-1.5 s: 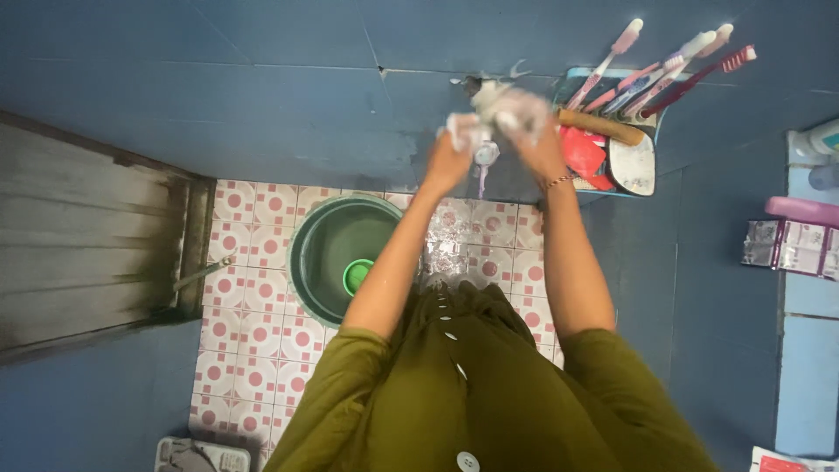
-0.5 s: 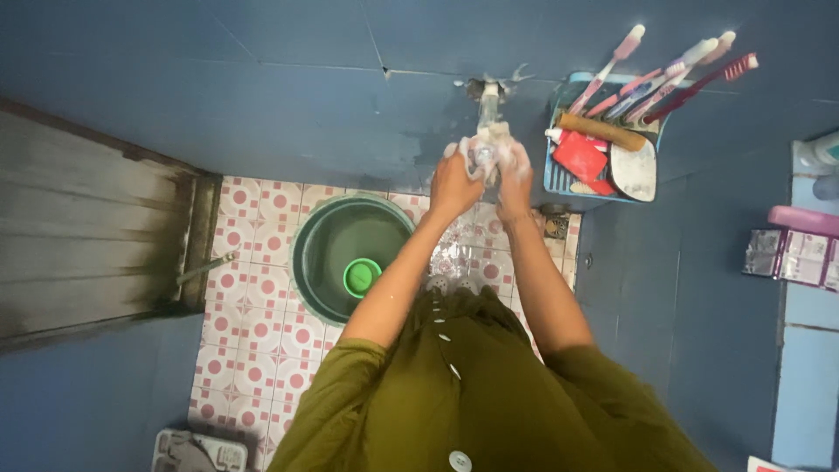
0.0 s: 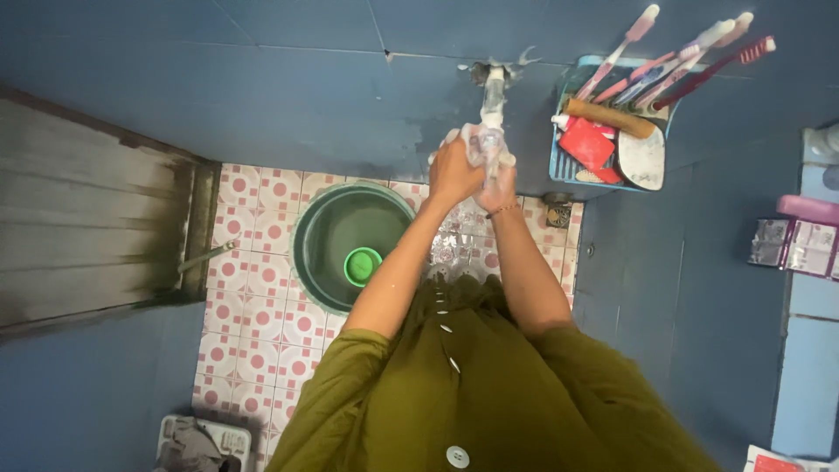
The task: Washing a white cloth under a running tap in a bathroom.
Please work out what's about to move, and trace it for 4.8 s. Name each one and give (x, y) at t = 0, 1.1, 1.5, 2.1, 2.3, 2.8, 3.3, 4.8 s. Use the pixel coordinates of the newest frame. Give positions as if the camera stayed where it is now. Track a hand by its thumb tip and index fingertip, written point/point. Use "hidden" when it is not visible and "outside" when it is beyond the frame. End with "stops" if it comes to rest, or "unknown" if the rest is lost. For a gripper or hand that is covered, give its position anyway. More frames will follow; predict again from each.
soapy white cloth: (488, 155) (457, 193) (479, 155) (487, 111) (499, 100) (479, 115) (472, 144) (499, 98)
left hand: (481, 160)/(477, 130) (457, 192)/(457, 183) (484, 155)/(483, 138) (498, 115)/(497, 104) (501, 105)/(490, 84) (480, 113)/(480, 97) (470, 132)/(483, 128) (459, 137)/(468, 123)
right hand: (492, 141)/(485, 131) (457, 202)/(453, 192) (513, 226)/(512, 205) (532, 233)/(527, 220) (536, 236)/(531, 226) (532, 228)/(524, 221) (529, 228)/(521, 221) (497, 109)/(502, 92)

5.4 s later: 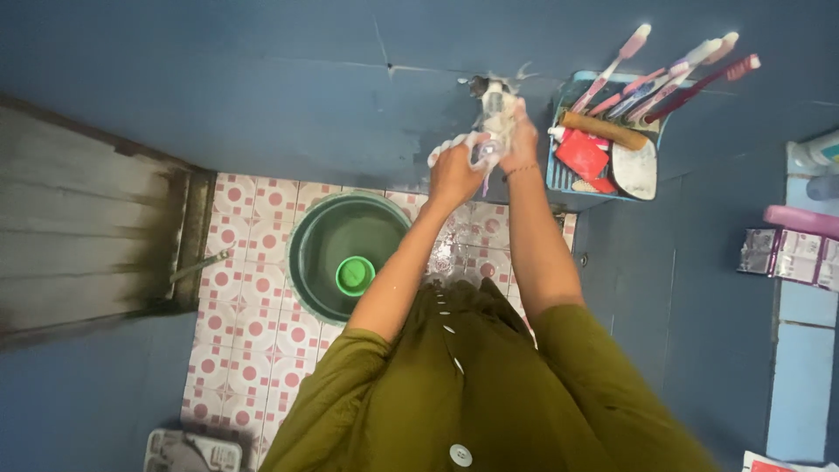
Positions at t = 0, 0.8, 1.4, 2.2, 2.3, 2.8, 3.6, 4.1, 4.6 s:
soapy white cloth: (499, 121) (511, 174) (516, 179) (480, 171) (493, 170) (492, 166) (507, 118) (498, 132) (493, 133)
left hand: (494, 157)/(488, 135) (489, 156)/(486, 138) (474, 175)/(478, 165) (473, 168)/(468, 148) (492, 158)/(493, 142) (502, 152)/(505, 143) (496, 127)/(495, 99) (494, 137)/(507, 118) (488, 140)/(494, 122)
right hand: (520, 99)/(502, 97) (514, 159)/(503, 146) (516, 177)/(512, 160) (511, 215)/(511, 191) (522, 215)/(521, 194) (540, 234)/(538, 215) (543, 237)/(547, 210) (545, 243)/(538, 217) (549, 247)/(539, 224)

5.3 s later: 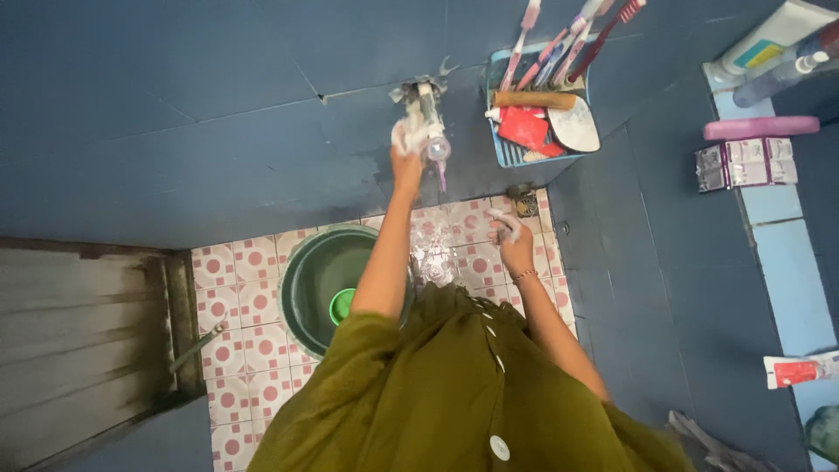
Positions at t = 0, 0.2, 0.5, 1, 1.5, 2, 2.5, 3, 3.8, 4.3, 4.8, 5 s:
soapy white cloth: (416, 127) (418, 143) (417, 101) (417, 113) (416, 132) (425, 134) (427, 140) (428, 156) (466, 164) (459, 137) (451, 134) (459, 124)
left hand: (422, 132)/(407, 116) (422, 152)/(409, 128) (414, 120)/(405, 94) (412, 129)/(403, 107) (422, 142)/(411, 121) (427, 131)/(426, 117) (423, 153)/(427, 136) (420, 171)/(421, 153) (415, 188)/(412, 172) (404, 177)/(397, 158) (409, 180)/(411, 159) (407, 182)/(410, 160)
right hand: (500, 226)/(489, 213) (500, 226)/(488, 214) (504, 226)/(490, 213) (495, 228)/(484, 216) (489, 229)/(474, 217) (487, 228)/(481, 221) (464, 208)/(455, 196) (456, 211)/(447, 197) (464, 167)/(478, 151) (450, 141)/(455, 117) (447, 134)/(446, 118) (452, 132)/(458, 111)

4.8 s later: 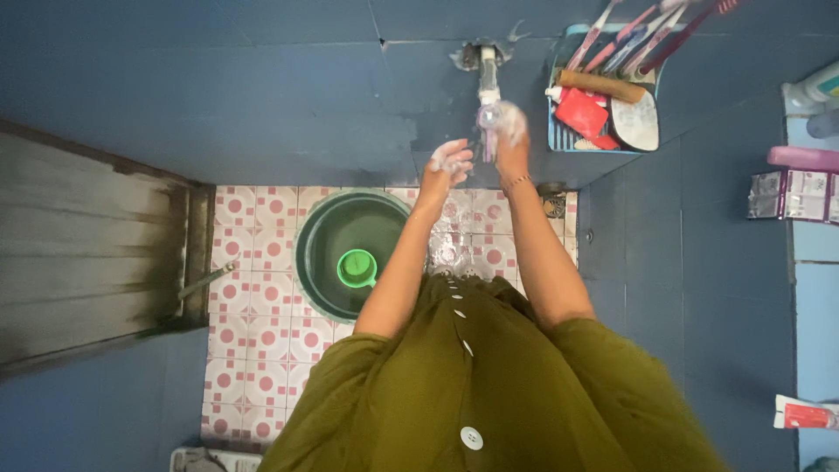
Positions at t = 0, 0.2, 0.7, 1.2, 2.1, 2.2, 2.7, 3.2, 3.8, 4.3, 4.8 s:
soapy white cloth: (507, 122) (520, 112) (514, 111) (455, 162) (460, 163) (461, 147) (456, 143) (459, 153) (472, 161) (467, 156) (469, 147)
left hand: (455, 162)/(462, 141) (453, 164)/(461, 141) (450, 164)/(457, 144) (459, 168)/(457, 152) (466, 171)/(464, 151) (462, 162)/(463, 146) (458, 149)/(465, 125) (461, 161)/(466, 140) (478, 180)/(470, 148) (468, 174)/(460, 143) (469, 159)/(463, 132)
right hand: (504, 121)/(506, 104) (511, 120)/(522, 98) (506, 121)/(510, 98) (459, 182)/(454, 157) (508, 204)/(506, 185) (508, 202)/(508, 182) (510, 210)/(509, 192) (509, 214)/(503, 196) (511, 213)/(505, 197) (504, 208)/(500, 194) (506, 167)/(505, 147)

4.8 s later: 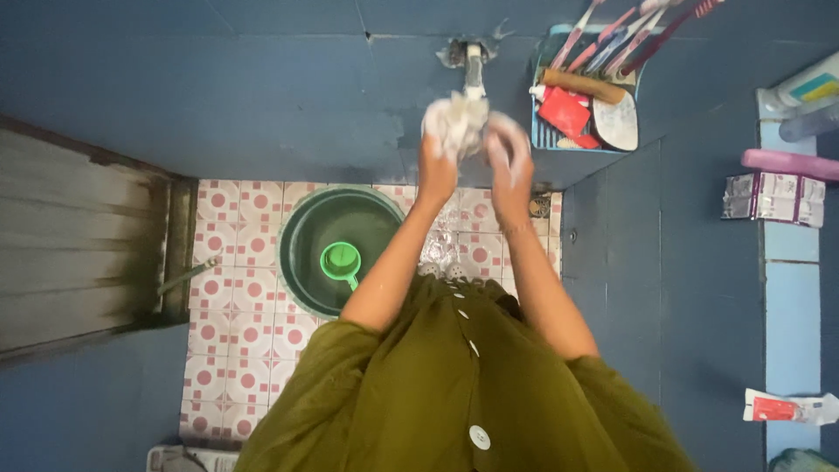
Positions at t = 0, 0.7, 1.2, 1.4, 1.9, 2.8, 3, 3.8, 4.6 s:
soapy white cloth: (458, 125) (487, 96) (494, 113) (496, 134) (490, 154) (513, 75) (485, 77) (483, 101) (493, 118)
left hand: (457, 137)/(451, 110) (481, 151)/(472, 131) (485, 157)/(475, 142) (475, 159)/(475, 146) (481, 163)/(479, 143) (478, 149)/(475, 129) (491, 149)/(473, 126) (486, 147)/(461, 112) (487, 148)/(459, 117)
right hand: (493, 140)/(492, 121) (481, 101)/(485, 86) (490, 92)/(483, 91) (502, 117)/(486, 122) (500, 131)/(491, 128) (499, 77)/(501, 66) (489, 86)/(483, 59) (496, 68)/(477, 78) (511, 84)/(480, 102)

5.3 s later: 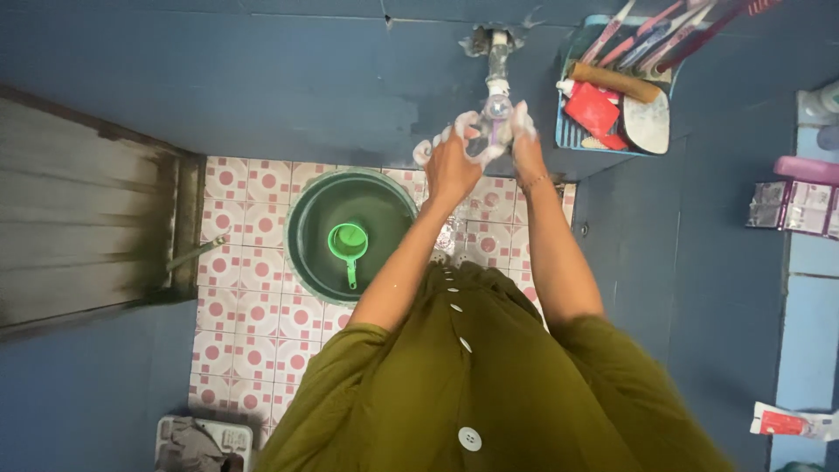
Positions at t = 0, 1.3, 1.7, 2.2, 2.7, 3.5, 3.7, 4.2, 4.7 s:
soapy white cloth: (503, 134) (501, 157) (485, 169) (480, 142) (488, 79) (499, 86) (503, 70) (501, 71) (531, 65)
left hand: (500, 150)/(476, 114) (492, 166)/(475, 131) (469, 172)/(465, 147) (477, 157)/(475, 133) (489, 95)/(481, 71) (490, 107)/(495, 76) (496, 88)/(500, 62) (489, 88)/(498, 69) (527, 90)/(530, 58)
right hand: (523, 104)/(498, 111) (529, 129)/(505, 123) (507, 146)/(482, 144) (507, 187)/(504, 169) (549, 202)/(548, 184) (545, 207)/(538, 190) (543, 212)/(535, 196) (534, 217)/(521, 199) (558, 103)/(592, 64)

